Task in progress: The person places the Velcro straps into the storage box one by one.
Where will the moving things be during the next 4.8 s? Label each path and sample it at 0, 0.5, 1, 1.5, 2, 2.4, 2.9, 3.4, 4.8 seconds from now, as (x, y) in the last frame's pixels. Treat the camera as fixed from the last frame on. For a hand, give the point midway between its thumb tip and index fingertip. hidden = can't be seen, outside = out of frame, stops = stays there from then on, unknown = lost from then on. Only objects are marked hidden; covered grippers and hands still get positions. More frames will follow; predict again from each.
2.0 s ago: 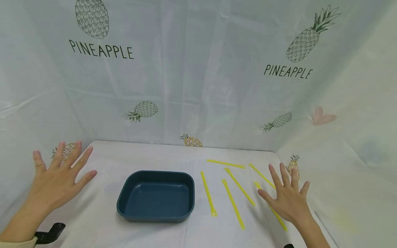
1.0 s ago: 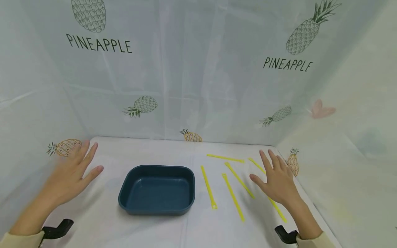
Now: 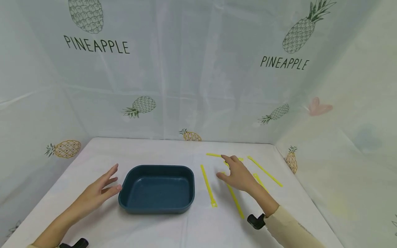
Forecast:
yellow Velcro strap: (208, 186) (208, 186) (208, 186) (207, 184) (207, 185) (209, 184) (208, 184) (210, 183) (204, 159)
left hand: (117, 176) (121, 179) (123, 184) (124, 186) stops
right hand: (221, 166) (209, 174) (206, 181) (205, 182) (204, 183) (205, 181) (206, 181) (207, 181) (199, 159)

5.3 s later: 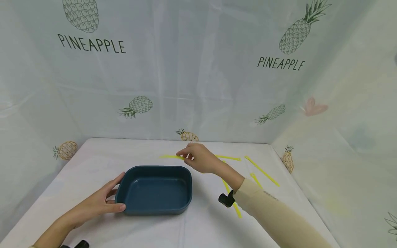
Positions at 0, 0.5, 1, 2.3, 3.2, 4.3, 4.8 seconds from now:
yellow Velcro strap: (185, 158) (170, 164) (165, 167) (160, 178) (158, 183) stops
right hand: (181, 160) (167, 164) (160, 168) (156, 180) (155, 183) (183, 166) (213, 150)

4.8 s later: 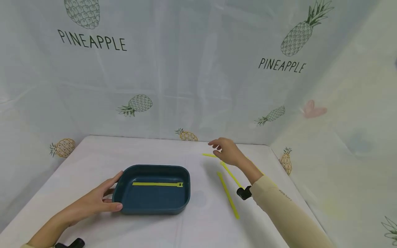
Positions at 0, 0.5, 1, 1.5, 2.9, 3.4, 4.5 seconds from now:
yellow Velcro strap: (217, 156) (217, 156) (217, 156) (221, 157) (223, 156) (224, 153) (211, 143)
right hand: (212, 150) (221, 153) (225, 155) (224, 158) (225, 157) (225, 154) (211, 145)

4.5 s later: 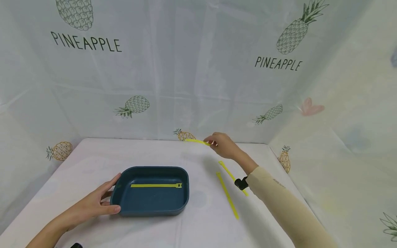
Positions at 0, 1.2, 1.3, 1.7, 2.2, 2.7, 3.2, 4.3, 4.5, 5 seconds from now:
yellow Velcro strap: (207, 143) (173, 161) (168, 163) (160, 171) (157, 178) (156, 178) (156, 181) (156, 186) stops
right hand: (208, 145) (172, 162) (168, 165) (161, 173) (157, 179) (156, 181) (156, 183) (155, 187) stops

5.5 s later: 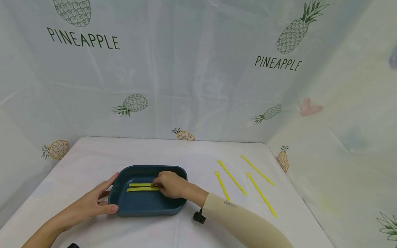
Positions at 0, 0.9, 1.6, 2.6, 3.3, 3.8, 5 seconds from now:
right hand: (153, 190) (153, 189) (155, 187) (218, 165) (229, 172) stops

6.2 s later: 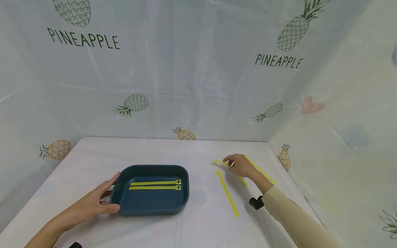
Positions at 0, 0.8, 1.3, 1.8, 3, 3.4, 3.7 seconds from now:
yellow Velcro strap: (233, 168) (223, 158) (206, 156) (191, 156) (163, 173) (160, 177) (157, 180)
right hand: (229, 167) (220, 158) (203, 157) (185, 156) (156, 175) (153, 179) (152, 182)

